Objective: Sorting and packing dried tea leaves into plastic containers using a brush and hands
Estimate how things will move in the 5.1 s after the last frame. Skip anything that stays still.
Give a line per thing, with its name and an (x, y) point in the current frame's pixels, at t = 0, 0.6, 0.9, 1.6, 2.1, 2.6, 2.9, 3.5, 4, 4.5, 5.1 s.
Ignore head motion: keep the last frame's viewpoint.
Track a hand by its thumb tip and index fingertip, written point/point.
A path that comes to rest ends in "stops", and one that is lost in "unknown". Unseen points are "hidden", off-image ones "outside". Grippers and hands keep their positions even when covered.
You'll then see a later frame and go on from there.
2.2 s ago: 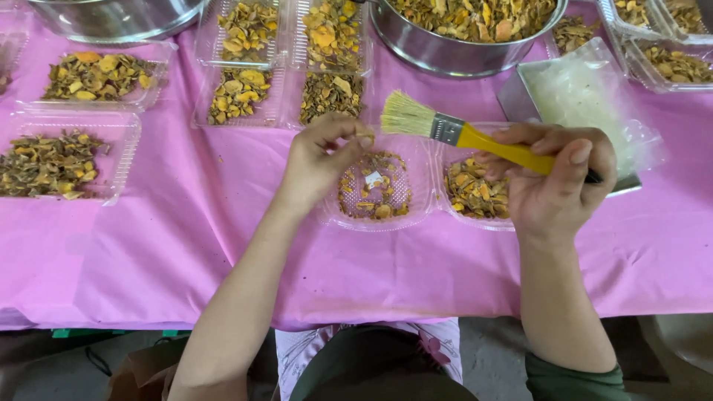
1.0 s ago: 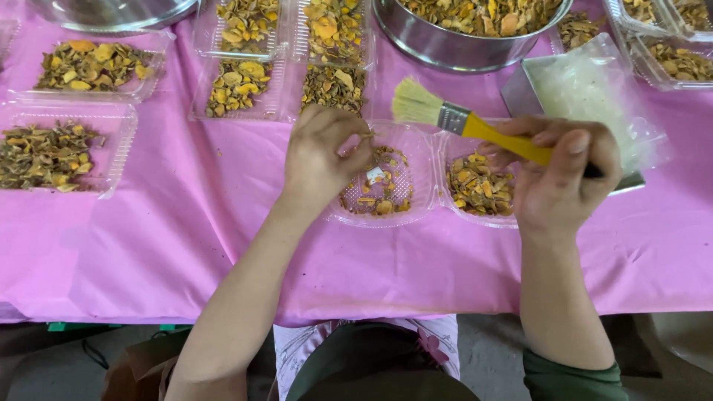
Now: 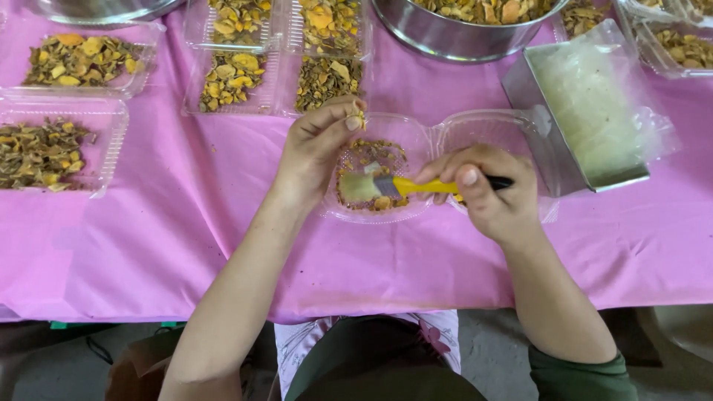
yellow-handled brush: (414, 186) (611, 94) (604, 98) (579, 107) (581, 112) (580, 118) (580, 116) (570, 120) (569, 121) stops
left hand: (358, 118)/(367, 116) (499, 140)/(477, 149) (448, 135)/(461, 150) (339, 151)/(357, 164) (351, 150)/(344, 154) (336, 167)/(338, 170) (348, 183)/(349, 187) (359, 186)/(366, 188) (342, 204)/(329, 191) (349, 191)/(342, 191) (373, 177)/(366, 181)
right hand: (453, 164)/(442, 179) outside/(683, 107) outside/(669, 110) (692, 106)/(637, 116) (694, 109)/(640, 119) (688, 113)/(635, 126) (689, 110)/(639, 125) (677, 112)/(629, 126) (675, 115)/(627, 126) stops

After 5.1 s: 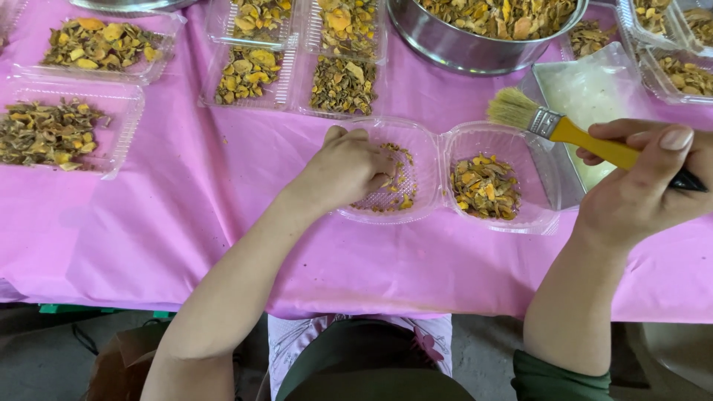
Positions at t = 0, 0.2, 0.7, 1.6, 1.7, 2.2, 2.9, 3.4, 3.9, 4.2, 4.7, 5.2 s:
yellow-handled brush: (577, 135) (577, 134) (574, 136) (440, 177) (462, 150) (461, 144) (485, 143) (497, 138) (482, 161) (493, 146) (453, 162) (450, 166)
round dried orange tea slice: hidden hidden hidden (376, 119) (375, 115) (373, 125) (384, 124) (400, 134) (392, 139) (397, 138) (377, 114) (378, 109)
left hand: (382, 179)/(375, 182) (378, 174)/(367, 182) (372, 188)/(362, 183) (375, 111)/(381, 108) (377, 112)/(381, 109) (378, 125)/(382, 116) (380, 129)/(393, 122) (401, 150)/(396, 137) (391, 140)/(387, 145) (388, 137)/(392, 141) (387, 117)/(386, 111) (373, 107)/(376, 105)
right hand: (680, 133)/(633, 145) (681, 134)/(632, 145) (674, 133)/(631, 143) (497, 145)/(478, 167) (544, 143)/(506, 163) (537, 161)/(509, 158) (577, 138)/(540, 147) (592, 132)/(552, 141) (567, 148)/(532, 158) (588, 149)/(553, 155) (523, 172)/(499, 175) (502, 162)/(472, 157)

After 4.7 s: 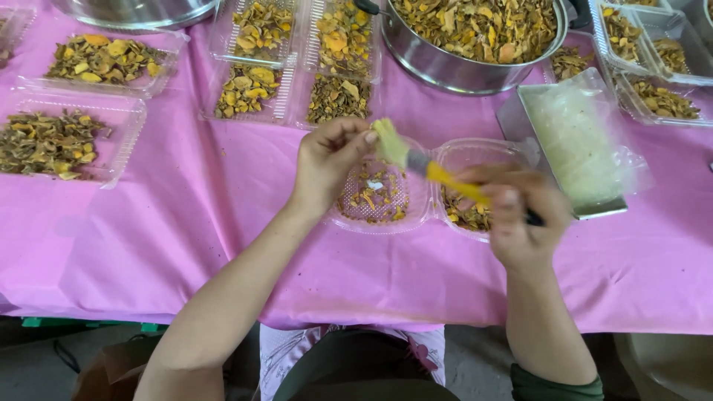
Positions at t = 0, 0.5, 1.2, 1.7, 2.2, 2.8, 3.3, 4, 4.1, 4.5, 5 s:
yellow-handled brush: (443, 176) (441, 179) (568, 140) (495, 129) (444, 162) (458, 150) (445, 160) (438, 158) (429, 176) (441, 154) (456, 157)
round dried orange tea slice: (373, 130) (372, 126) (480, 178) hidden hidden hidden hidden hidden hidden hidden hidden
left hand: (382, 133)/(381, 128) (369, 124)/(371, 122) (469, 171)/(480, 177) (363, 173)/(363, 186) (372, 178)/(371, 174) (372, 137)/(372, 125) (383, 148)/(387, 134) (373, 145)/(369, 142) (369, 141)/(367, 136) (377, 134)/(380, 124) (373, 136)/(379, 127)
right hand: (508, 185)/(487, 189) (489, 176)/(462, 171) (674, 151)/(637, 164) (540, 142)/(548, 127) (466, 159)/(469, 163) (544, 165)/(516, 163) (523, 148)/(493, 157) (503, 157)/(485, 162) (488, 151)/(468, 165) (509, 152)/(484, 157) (545, 157)/(515, 162)

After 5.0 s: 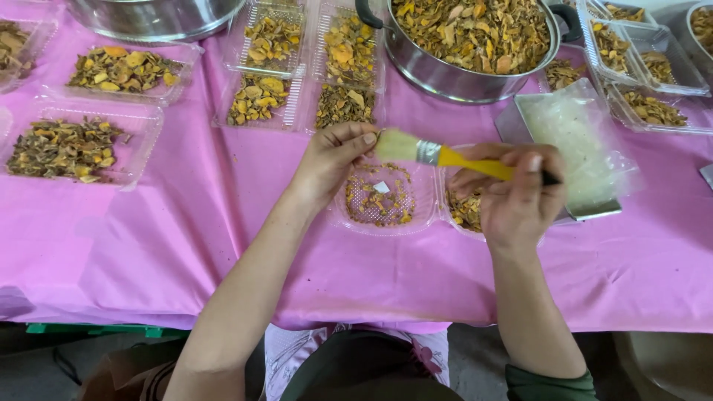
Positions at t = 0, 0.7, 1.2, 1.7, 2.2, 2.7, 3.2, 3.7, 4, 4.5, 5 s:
yellow-handled brush: (457, 159) (456, 162) (438, 170) (466, 153) (545, 134) (533, 140) (526, 144) (521, 148) (519, 149) (515, 153) (514, 154)
dried yellow-brown tea piece: (378, 135) (377, 143) (373, 138) (395, 142) hidden hidden hidden hidden hidden hidden hidden
left hand: (378, 141)/(382, 132) (374, 154)/(385, 140) (374, 147)/(379, 135) (390, 142)/(397, 131) (473, 171)/(486, 187) (387, 208)/(386, 209) (349, 185)/(352, 188) (337, 200)/(380, 182) (347, 188)/(340, 193) (331, 197)/(341, 201) (361, 185)/(354, 195)
right hand: (540, 157)/(512, 163) (535, 157)/(508, 163) (503, 162)/(479, 168) (538, 145)/(507, 154) (625, 141)/(597, 150) (602, 146)/(581, 153) (591, 148)/(573, 152) (581, 153)/(566, 156) (577, 152)/(562, 158) (573, 151)/(560, 160) (571, 153)/(560, 162)

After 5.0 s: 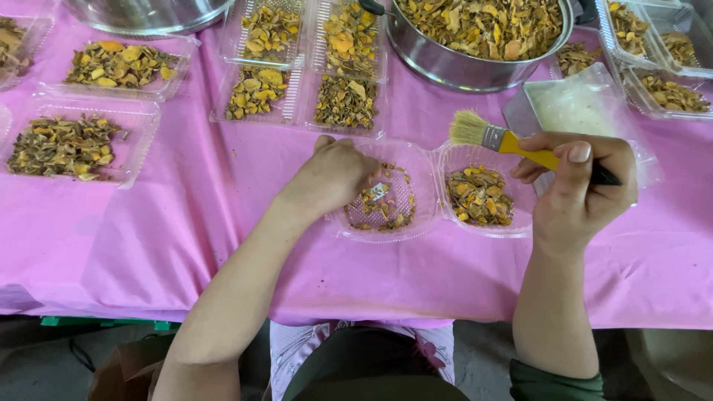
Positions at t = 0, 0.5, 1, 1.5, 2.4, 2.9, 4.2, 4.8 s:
yellow-handled brush: (520, 146) (522, 148) (476, 159) (462, 154) (460, 159) (439, 170) (441, 168) (480, 150)
left hand: (362, 179)/(354, 190) (358, 212)/(345, 208) (358, 186)/(351, 192) (372, 159)/(374, 149) (378, 159)/(360, 173) (377, 149)/(386, 139) (379, 152)/(381, 148) (381, 156)/(384, 149)
right hand: (582, 144)/(569, 154) (583, 148)/(570, 157) (525, 150)/(511, 158) (550, 162)/(517, 165) (537, 163)/(513, 165) (492, 164)/(476, 170) (499, 162)/(478, 171) (567, 140)/(540, 149)

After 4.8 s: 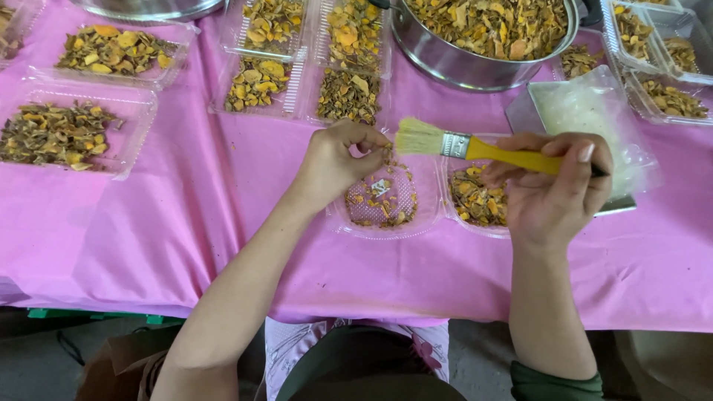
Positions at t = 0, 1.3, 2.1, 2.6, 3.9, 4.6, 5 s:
yellow-handled brush: (488, 151) (485, 147) (588, 127) (588, 128) (535, 145) (456, 159) (443, 184)
dried yellow-brown tea piece: (389, 148) (399, 163) (474, 158) hidden hidden hidden hidden
left hand: (385, 154)/(388, 147) (397, 152)/(387, 161) (475, 158)/(473, 162) (446, 160)/(441, 173) (382, 204)/(377, 203) (380, 144)/(388, 129) (372, 150)/(373, 111)
right hand: (578, 143)/(549, 152) (573, 127)/(540, 140) (706, 130)/(656, 133) (695, 127)/(651, 138) (609, 134)/(585, 147) (538, 166)/(504, 168) (494, 158)/(464, 179)

